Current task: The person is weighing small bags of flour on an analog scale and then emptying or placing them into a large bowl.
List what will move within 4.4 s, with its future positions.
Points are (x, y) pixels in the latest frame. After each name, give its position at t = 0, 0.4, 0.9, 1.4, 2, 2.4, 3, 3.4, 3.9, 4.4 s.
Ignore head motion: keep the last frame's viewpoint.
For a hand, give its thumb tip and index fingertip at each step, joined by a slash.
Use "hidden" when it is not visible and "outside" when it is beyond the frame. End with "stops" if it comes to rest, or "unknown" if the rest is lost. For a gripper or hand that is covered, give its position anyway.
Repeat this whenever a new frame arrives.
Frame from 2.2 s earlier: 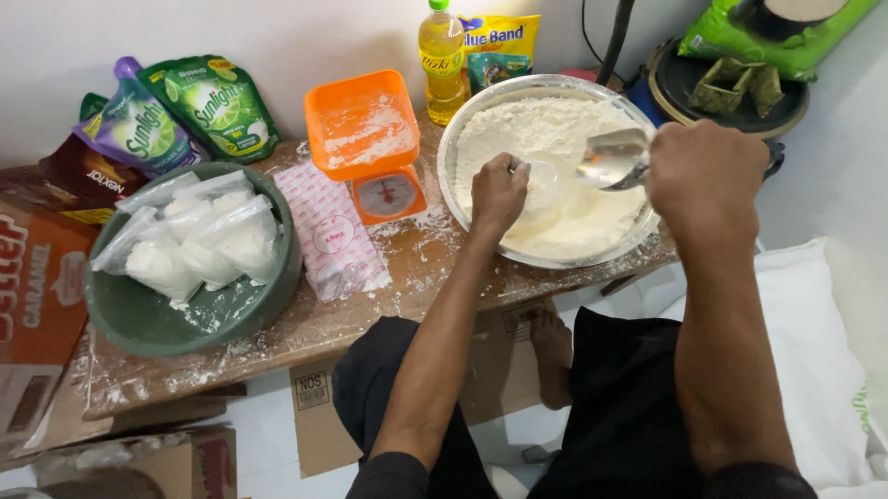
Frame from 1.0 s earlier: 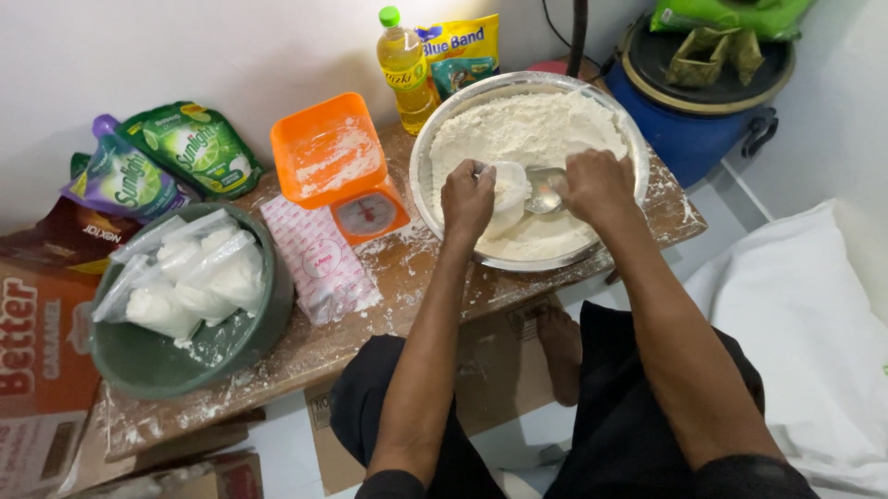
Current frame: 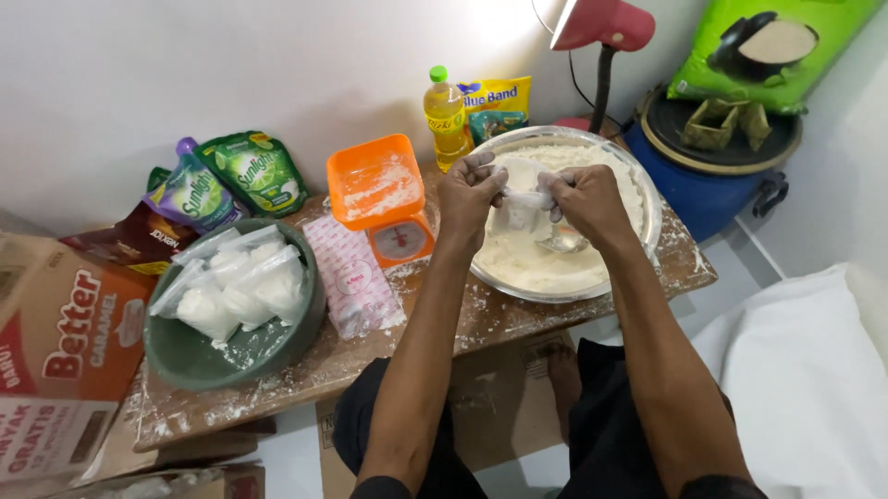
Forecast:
small clear plastic bag of flour: (522, 198) (472, 175) (357, 156) (357, 166) (355, 174) (355, 174) (355, 174) (355, 174) (360, 159) (370, 149)
left hand: (504, 169)/(491, 155) (450, 139)/(435, 123) (330, 123)/(314, 111) (334, 139)/(327, 139) (293, 215)/(306, 221) (320, 255)/(336, 266) (339, 253)/(350, 256) (317, 186)/(322, 186) (340, 148)/(341, 155) (335, 131)/(342, 134)
right hand: (550, 178)/(541, 197) (496, 141)/(494, 170) (376, 123)/(373, 142) (361, 141)/(376, 170) (427, 184)/(419, 206) (442, 218)/(440, 237) (416, 236)/(417, 255) (381, 171)/(386, 196) (367, 150)/(373, 173) (401, 122)/(393, 138)

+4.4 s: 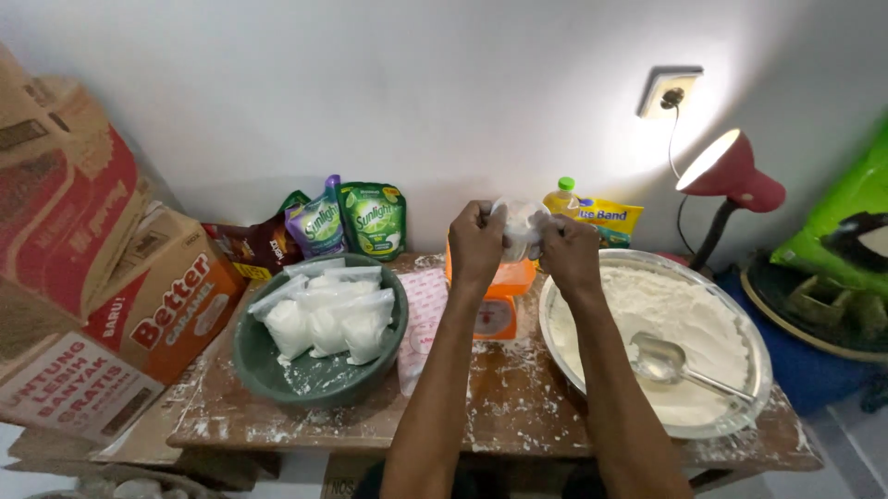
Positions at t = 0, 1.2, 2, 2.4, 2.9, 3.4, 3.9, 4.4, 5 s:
small clear plastic bag of flour: (519, 231) (634, 351) (635, 346) (651, 359) (650, 365) (649, 356) (645, 353) (639, 360) (643, 360)
metal scoop: (667, 362) (668, 364) (669, 362) (737, 367) (696, 370) (663, 354) (667, 346) (707, 368) (673, 370)
left hand: (500, 209)/(500, 213) (635, 324)/(630, 329) (633, 319)/(629, 324) (649, 329)/(643, 335) (653, 337)/(648, 342) (650, 336)/(646, 341) (641, 336)/(640, 340) (632, 350)/(630, 333) (631, 357)/(622, 331)
right hand: (553, 217)/(539, 229) (694, 341)/(685, 353) (711, 386)/(710, 389) (778, 397)/(781, 394) (748, 393)/(744, 393) (705, 345)/(699, 365) (716, 345)/(711, 361) (766, 370)/(755, 383) (728, 380)/(725, 390)

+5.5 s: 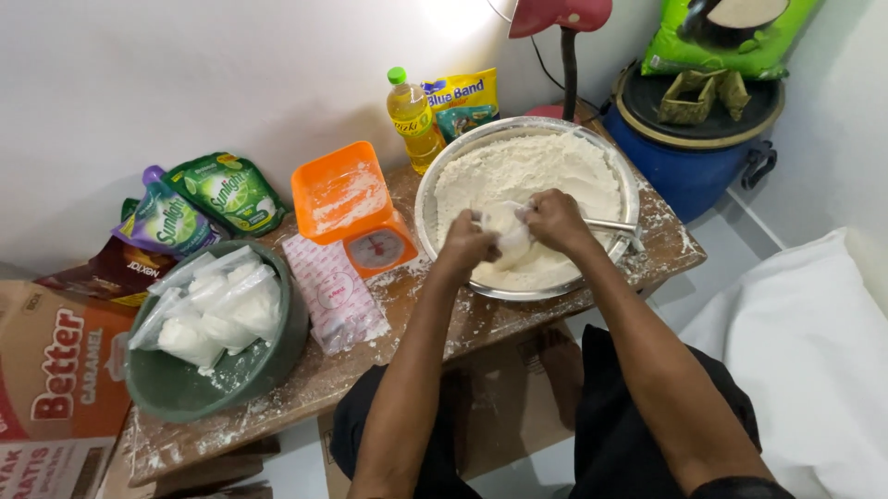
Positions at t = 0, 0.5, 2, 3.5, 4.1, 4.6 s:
small clear plastic bag of flour: (506, 231) (500, 218) (309, 167) (313, 192) stops
left hand: (498, 236)/(484, 220) (473, 201)/(480, 196) (257, 146)/(266, 134) (240, 225)/(253, 243) (243, 279)/(259, 279) (244, 285)/(260, 283)
right hand: (520, 219)/(524, 228) (526, 202)/(518, 204) (317, 131)/(328, 145) (344, 184)/(367, 184) (377, 229)/(389, 226) (375, 239)/(389, 235)

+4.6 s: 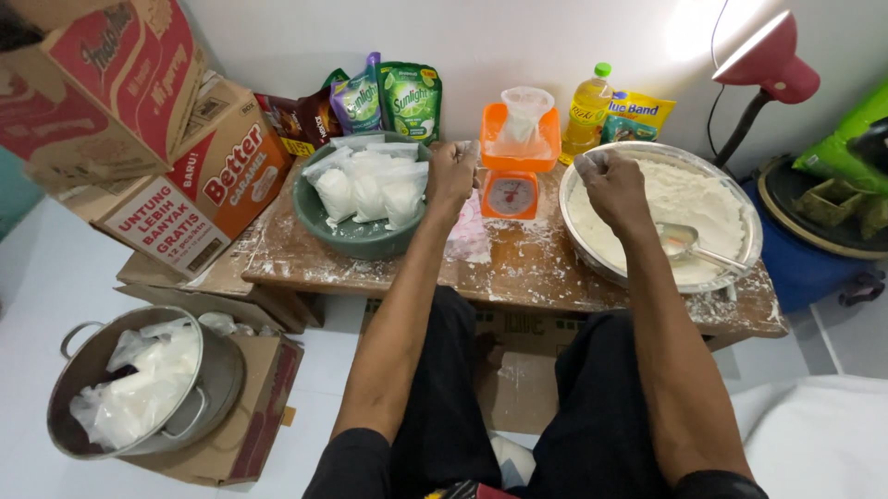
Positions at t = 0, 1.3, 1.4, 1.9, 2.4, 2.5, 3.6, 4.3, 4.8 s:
small clear plastic bag of flour: (522, 119) (525, 112) (526, 112) (533, 100) (583, 109) (596, 120) (648, 222) stops
left hand: (476, 147)/(476, 154) (516, 90)/(510, 100) (516, 93)/(511, 100) (520, 76)/(519, 85) (574, 81)/(572, 91) (588, 91)/(584, 101) (650, 201)/(638, 200) (644, 203)/(639, 208) (649, 204)/(645, 208)
right hand: (582, 161)/(585, 166) (544, 90)/(539, 119) (544, 95)/(539, 120) (551, 89)/(545, 109) (608, 90)/(598, 113) (623, 100)/(613, 121) (667, 209)/(661, 219) (704, 249)/(700, 260) (732, 243)/(722, 255)

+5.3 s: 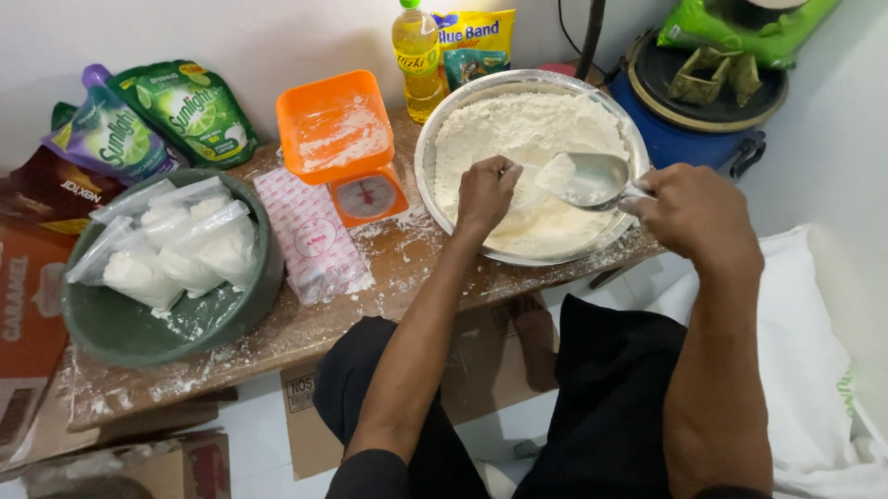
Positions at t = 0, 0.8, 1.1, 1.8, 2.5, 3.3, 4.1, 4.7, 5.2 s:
small clear plastic bag of flour: (523, 194) (523, 186) (520, 190) (514, 194) (514, 191) (520, 170) (495, 137) (343, 84) (311, 95)
metal scoop: (598, 183) (551, 172) (600, 161) (560, 185) stops
left hand: (520, 166)/(517, 180) (513, 166)/(515, 172) (509, 167)/(510, 168) (506, 169)/(506, 170) (505, 188)/(504, 168) (504, 142)/(495, 130) (470, 97)/(463, 88) (294, 35)/(286, 25) (266, 59)/(262, 58)
right hand: (626, 204)/(638, 214) (585, 156)/(587, 178) (648, 173)/(650, 184) (594, 195)/(594, 204) (530, 170)/(537, 183) (545, 150)/(545, 162) (531, 100)/(529, 119) (374, 33)/(378, 51) (331, 60)/(337, 72)

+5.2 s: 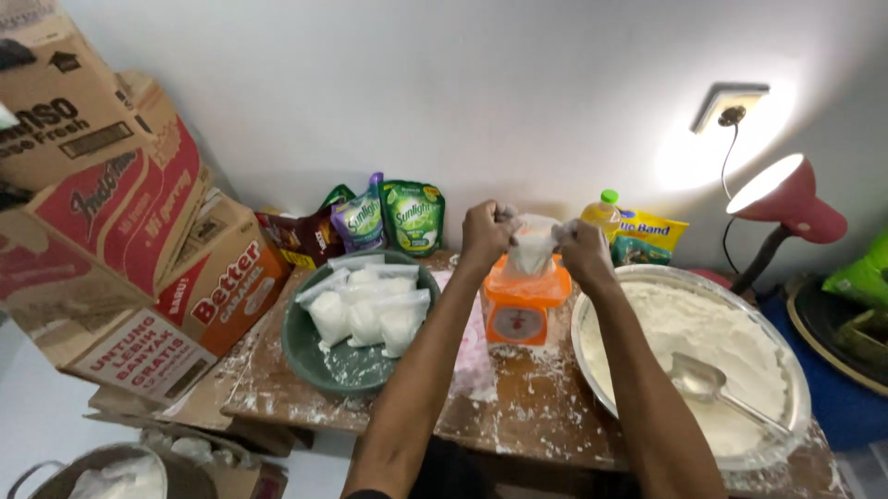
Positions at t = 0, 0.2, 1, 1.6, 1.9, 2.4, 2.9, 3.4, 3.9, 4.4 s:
left hand: (519, 219)/(514, 217) (521, 230)/(517, 226) (496, 231)/(489, 240) (486, 273)/(482, 280) (488, 290)/(483, 295) (493, 291)/(491, 293) (510, 265)/(506, 264) (507, 236)/(503, 237) (518, 231)/(516, 236) (525, 224)/(527, 228)
right hand: (558, 231)/(555, 238) (560, 239)/(557, 245) (567, 248)/(573, 261) (589, 284)/(595, 282) (595, 300)/(600, 298) (594, 308)/(592, 309) (587, 285)/(587, 287) (571, 252)/(570, 262) (552, 238)/(552, 257) (561, 238)/(551, 252)

